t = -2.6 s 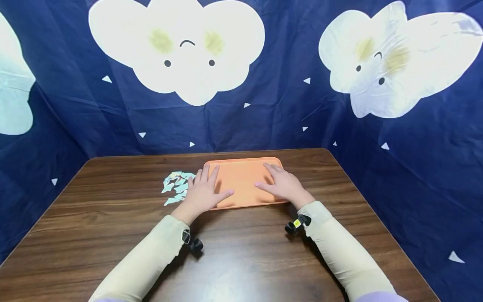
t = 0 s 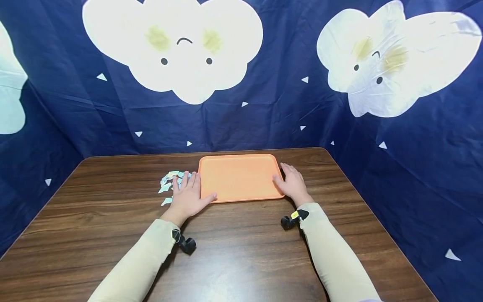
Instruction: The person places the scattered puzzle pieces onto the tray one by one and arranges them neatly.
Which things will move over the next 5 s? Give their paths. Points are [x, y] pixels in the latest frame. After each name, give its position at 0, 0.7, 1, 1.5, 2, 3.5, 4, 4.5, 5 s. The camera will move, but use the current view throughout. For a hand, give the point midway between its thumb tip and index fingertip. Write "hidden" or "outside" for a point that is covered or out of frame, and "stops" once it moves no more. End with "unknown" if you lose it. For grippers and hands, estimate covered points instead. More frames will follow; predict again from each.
light blue puzzle pieces with yellow print: [170, 175] [170, 175] [170, 175] [170, 175] [170, 175] [173, 170] [189, 169] [201, 169] [208, 168]
left hand: [199, 184] [198, 180] [186, 174] [165, 171] [159, 172] [163, 169] [180, 168] [194, 169] [200, 168]

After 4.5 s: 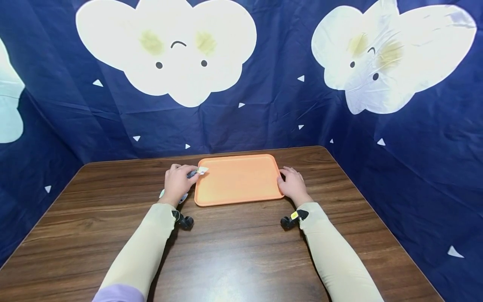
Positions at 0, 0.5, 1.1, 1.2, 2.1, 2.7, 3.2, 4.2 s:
light blue puzzle pieces with yellow print: [199, 171] [206, 170] [214, 170] stops
left hand: [192, 172] [198, 171] [207, 171] [207, 171] [210, 169] [210, 168] [193, 166] [174, 175]

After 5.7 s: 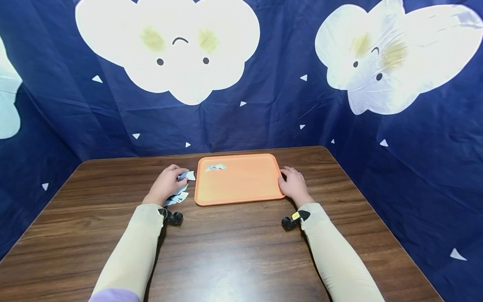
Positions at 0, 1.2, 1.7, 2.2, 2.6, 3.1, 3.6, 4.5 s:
wide light blue puzzle piece: [188, 175] [198, 170] [209, 170] [219, 169] [226, 170] [232, 169] [236, 167] [238, 166]
left hand: [180, 175] [190, 171] [201, 170] [212, 169] [219, 170] [224, 169] [229, 167] [230, 167]

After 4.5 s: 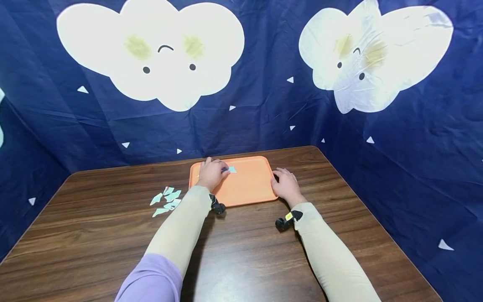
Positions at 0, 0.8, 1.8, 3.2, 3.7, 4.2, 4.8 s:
small light blue puzzle piece with red mark: [168, 190] [168, 190] hidden [168, 188] [168, 187] [171, 183] [188, 178]
left hand: [222, 171] [208, 166] [167, 180] [160, 187] [161, 190] [163, 185] [182, 179]

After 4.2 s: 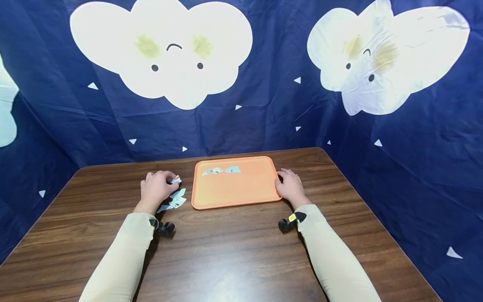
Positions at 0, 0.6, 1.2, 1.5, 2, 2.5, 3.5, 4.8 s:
small light blue puzzle piece with red mark: [176, 180] [193, 176] [210, 171] [222, 169] [234, 165] [242, 167] [247, 170] [246, 170]
left hand: [168, 182] [187, 177] [208, 171] [217, 169] [228, 166] [237, 168] [241, 171] [215, 173]

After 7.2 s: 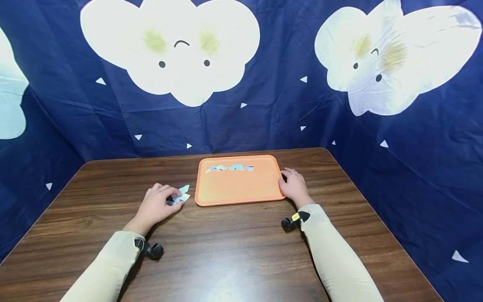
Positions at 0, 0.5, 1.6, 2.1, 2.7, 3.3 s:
light blue and white puzzle piece: [182, 198] [182, 197] [207, 185] [225, 177] [245, 173] [257, 172]
left hand: [174, 201] [175, 201] [201, 187] [219, 176] [239, 173] [252, 173]

